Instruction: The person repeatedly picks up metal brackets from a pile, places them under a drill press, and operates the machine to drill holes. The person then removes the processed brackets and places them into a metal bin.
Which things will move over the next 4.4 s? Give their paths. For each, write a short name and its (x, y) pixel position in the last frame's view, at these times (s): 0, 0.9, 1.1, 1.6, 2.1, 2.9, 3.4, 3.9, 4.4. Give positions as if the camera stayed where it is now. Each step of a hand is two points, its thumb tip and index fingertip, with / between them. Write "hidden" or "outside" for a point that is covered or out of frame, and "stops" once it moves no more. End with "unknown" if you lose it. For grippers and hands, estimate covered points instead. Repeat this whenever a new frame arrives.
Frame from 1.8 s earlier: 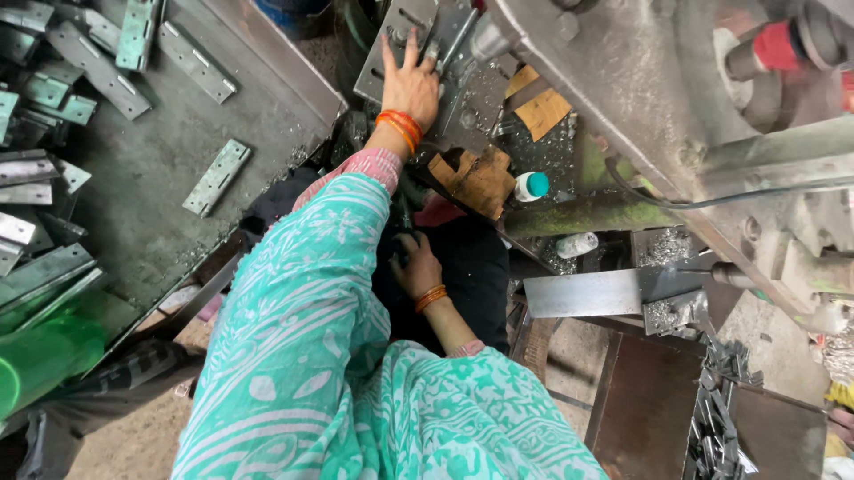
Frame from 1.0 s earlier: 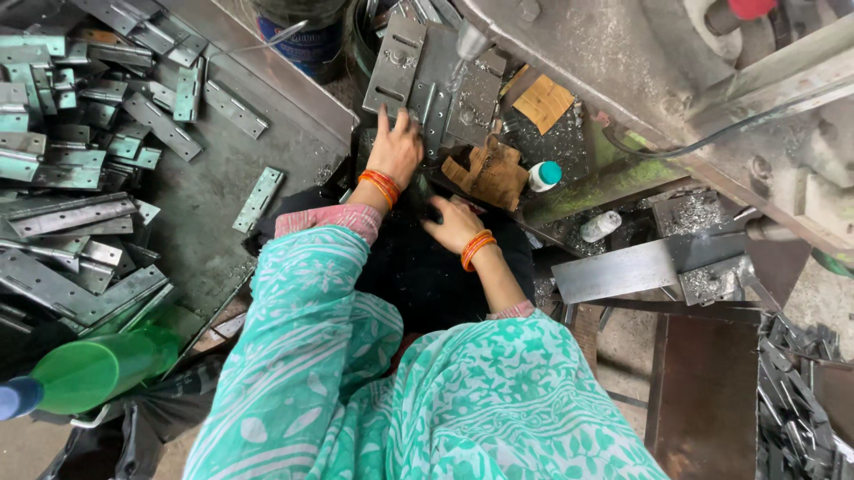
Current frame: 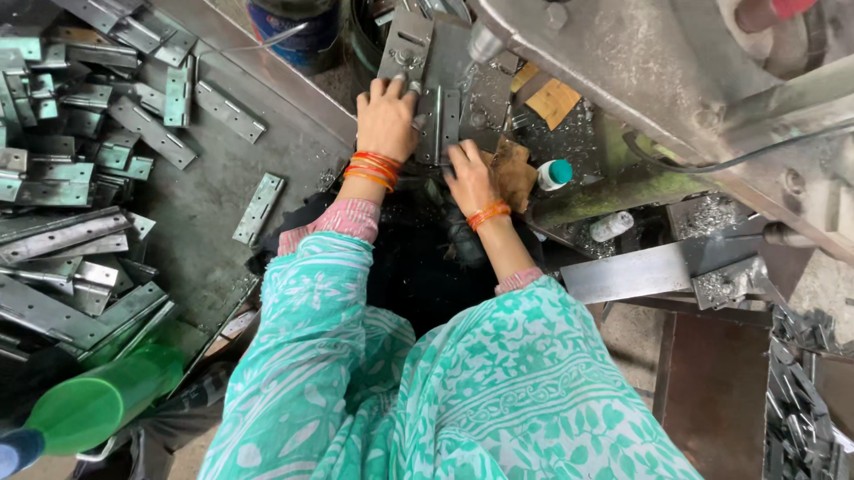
steel hinge bracket: (439, 125) (430, 88) (435, 93) (444, 77) (441, 56) (446, 39) (433, 47) stops
steel hinge bracket: (259, 208) (259, 208) (259, 208) (259, 208) (259, 208) (259, 208) (259, 208) (248, 210) (292, 102)
metal crank lever with black grip: (445, 226) (422, 230) (431, 228) (428, 243) (425, 238) (421, 252) (421, 228) (421, 233) (422, 224)
left hand: (416, 124)/(411, 95) (414, 139)/(415, 120) (420, 123)/(420, 113) (427, 117)/(423, 110) (430, 101)/(427, 97) (437, 92)/(426, 91) (311, 142)/(299, 122) (246, 224)/(241, 215) (312, 121)/(286, 91)
right hand: (447, 170)/(449, 149) (417, 255)/(420, 232) (424, 247)/(428, 219) (417, 265)/(419, 242) (422, 255)/(426, 230) (415, 264)/(419, 238) (421, 242)/(423, 221) stops

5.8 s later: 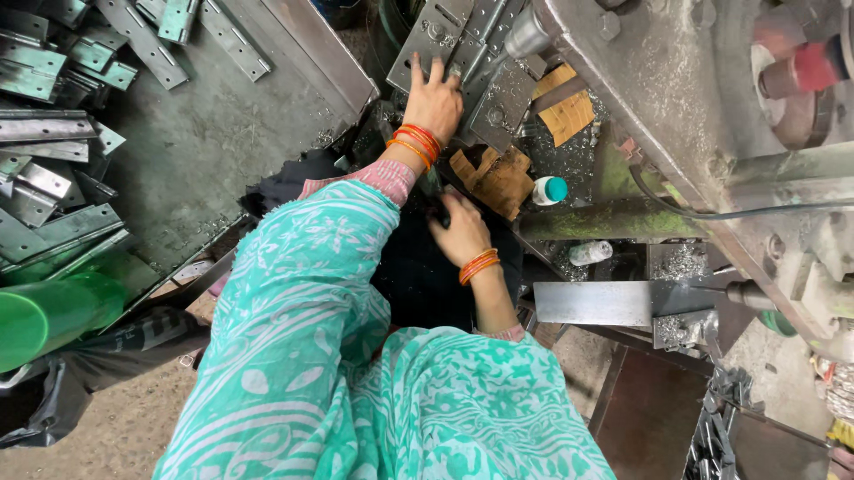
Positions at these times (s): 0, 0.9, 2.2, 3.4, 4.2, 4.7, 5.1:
steel hinge bracket: (472, 63) (479, 64) (488, 35) (468, 93) (462, 96) (475, 82) (471, 74)
metal crank lever with black grip: (438, 203) (423, 233) (427, 227) (441, 189) (432, 214) (428, 228) (436, 217)
left hand: (458, 100)/(450, 95) (459, 96)/(456, 85) (473, 76)/(463, 70) (452, 118)/(453, 105) (448, 116)/(443, 89) (449, 133)/(450, 104) (447, 110)/(445, 104)
right hand: (431, 220)/(441, 197) (409, 241)/(417, 223) (418, 239)/(423, 218) (429, 204)/(448, 172) (460, 151)/(465, 130) (418, 241)/(428, 216) (425, 232)/(438, 204)

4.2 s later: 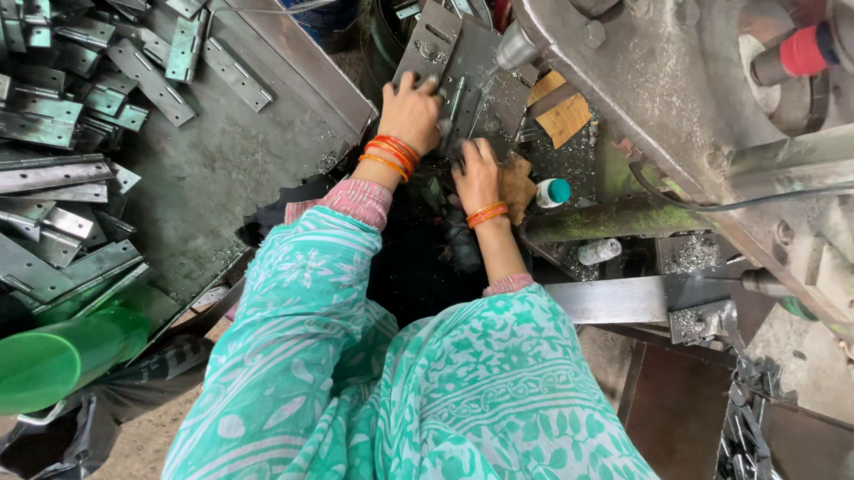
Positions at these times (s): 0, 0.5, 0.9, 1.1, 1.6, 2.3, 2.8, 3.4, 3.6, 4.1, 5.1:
steel hinge bracket: (455, 109) (466, 95) (462, 87) (463, 79) (462, 75) (466, 66) (471, 56) (476, 37) (467, 39) (461, 49) (461, 49)
steel hinge bracket: (152, 83) (152, 83) (152, 83) (152, 83) (152, 83) (152, 83) (152, 83) (152, 83) (152, 83) (135, 94) (207, 178)
metal crank lever with black grip: (433, 225) (430, 239) (437, 227) (428, 240) (433, 219) (434, 222) (415, 246) (420, 253) (416, 246) (426, 210) (426, 217)
left hand: (443, 129)/(435, 103) (444, 145)/(444, 117) (441, 123)/(439, 117) (444, 113)/(440, 108) (446, 112)/(441, 107) (451, 108)/(448, 105) (453, 112)/(448, 102) (454, 96)/(447, 88) (438, 93)/(431, 82) (203, 98)/(178, 86) (205, 205)/(199, 177)
right hand: (456, 162)/(460, 142) (422, 252)/(430, 227) (428, 243)/(438, 215) (419, 249)/(427, 224) (427, 233)/(435, 211) (428, 235)/(437, 212) (406, 254)/(412, 233) (410, 255)/(415, 235) (410, 259)/(414, 236) (417, 225)/(421, 202) (418, 231)/(421, 212)

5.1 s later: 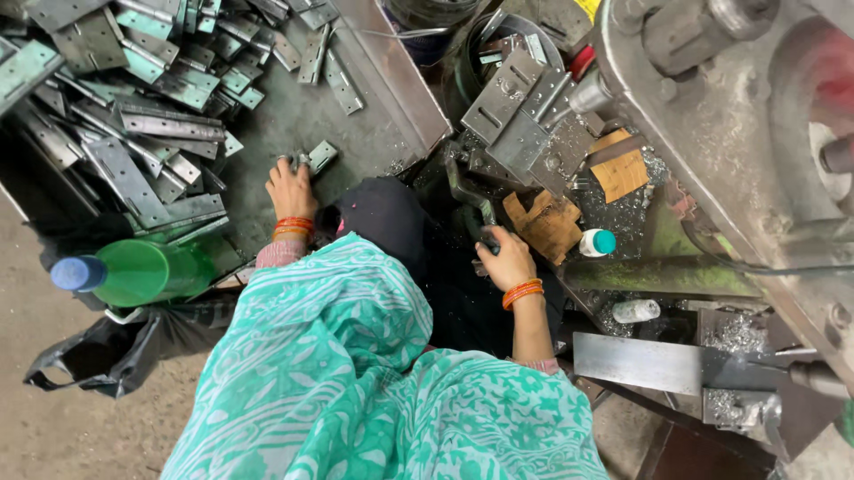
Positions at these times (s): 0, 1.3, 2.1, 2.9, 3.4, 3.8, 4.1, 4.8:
steel hinge bracket: (314, 161) (512, 116) (582, 138) (583, 144) (582, 135) (581, 133) (592, 131) (594, 124)
metal crank lever with black grip: (488, 235) (551, 250) (552, 239) (531, 256) (525, 265) (540, 242) (520, 263) (523, 257)
left hand: (301, 186)/(303, 162) (470, 140)/(468, 117) (509, 177)/(531, 159) (519, 175)/(526, 152) (525, 156)/(524, 150) (528, 150)/(526, 147) (535, 149)/(537, 145) (535, 141)/(535, 137)
right hand: (478, 245)/(485, 230) (488, 256)/(499, 238) (484, 262)/(501, 240) (476, 279)/(488, 256) (470, 286)/(484, 264) (484, 263)/(499, 245) (469, 283)/(481, 262) (472, 279)/(487, 258)

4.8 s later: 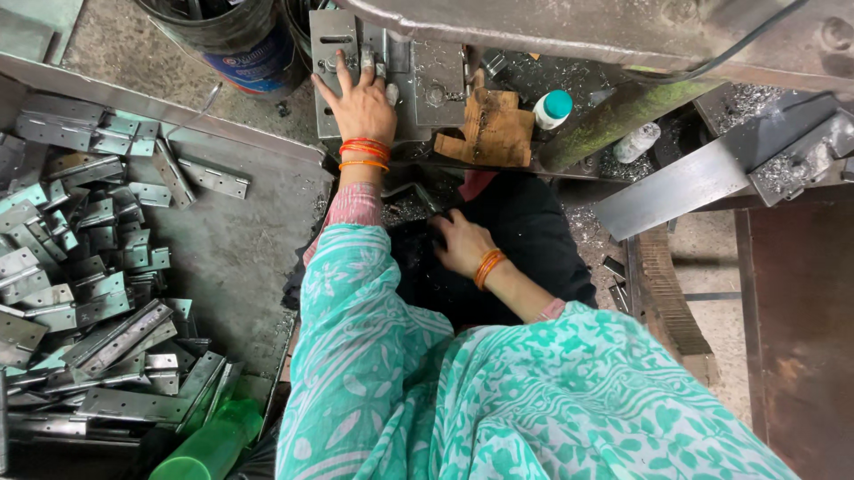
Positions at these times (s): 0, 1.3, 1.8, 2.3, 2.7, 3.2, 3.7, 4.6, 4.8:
steel hinge bracket: (387, 47) (390, 124) (426, 79) (397, 98) (396, 80) (382, 56) (375, 42) (372, 19) (375, 20)
metal crank lever with black grip: (438, 219) (430, 198) (430, 180) (430, 180) (444, 223) (420, 219) (396, 232) (394, 243) (398, 262)
left hand: (378, 89)/(378, 82) (380, 138)/(379, 122) (376, 100)/(355, 71) (387, 139)/(389, 113) (395, 130)/(388, 110) (379, 104)/(377, 99) (372, 97)/(370, 94) (380, 81)/(373, 82) (382, 81)/(372, 78)
right hand: (437, 249)/(434, 220) (417, 206)/(421, 169) (458, 112)/(466, 100) (427, 183)/(424, 151) (444, 246)/(437, 221) (435, 235)/(431, 208) (423, 236)/(418, 208) (429, 236)/(423, 211) (423, 257)/(420, 232)

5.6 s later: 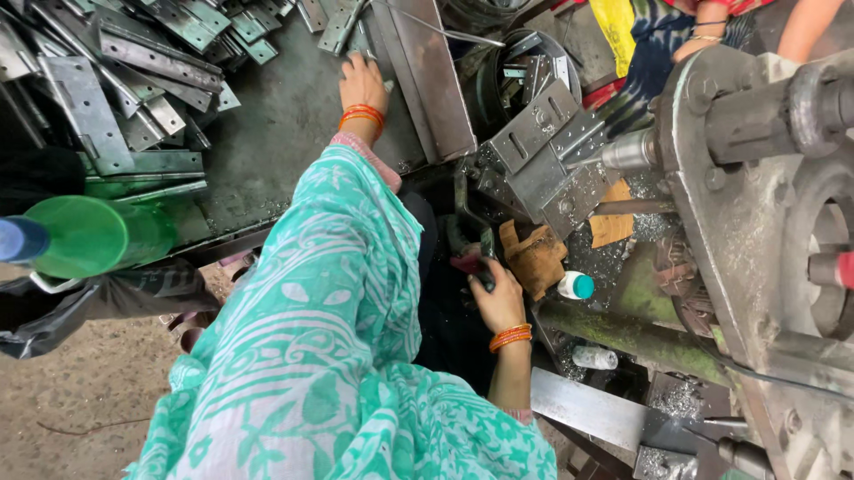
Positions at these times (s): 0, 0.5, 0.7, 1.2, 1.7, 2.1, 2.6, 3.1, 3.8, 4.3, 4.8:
steel hinge bracket: (364, 51) (359, 83) (315, 119) (304, 121) (305, 131) (307, 132) (318, 141) (518, 210) (542, 258) (528, 241) (543, 206)
metal crank lever with black grip: (486, 267) (493, 271) (494, 283) (514, 308) (508, 299) (501, 297) (517, 299) hidden hidden hidden hidden
left hand: (387, 80)/(370, 62) (346, 107)/(351, 88) (303, 153)/(312, 129) (290, 163)/(297, 130) (300, 161)/(295, 132) (305, 163)/(298, 134) (324, 153)/(315, 134) (537, 265)/(541, 221) (569, 264)/(576, 244) (556, 233)/(558, 211) (534, 238)/(542, 215)
right hand: (471, 278)/(482, 257) (475, 277)/(488, 257) (470, 278)/(482, 261) (474, 286)/(486, 267) (472, 285)/(484, 267) (474, 288)/(485, 271) (477, 290)/(492, 269) (517, 295)/(568, 270) (554, 315)/(560, 290) (558, 298)/(548, 284) (545, 282)/(545, 258)

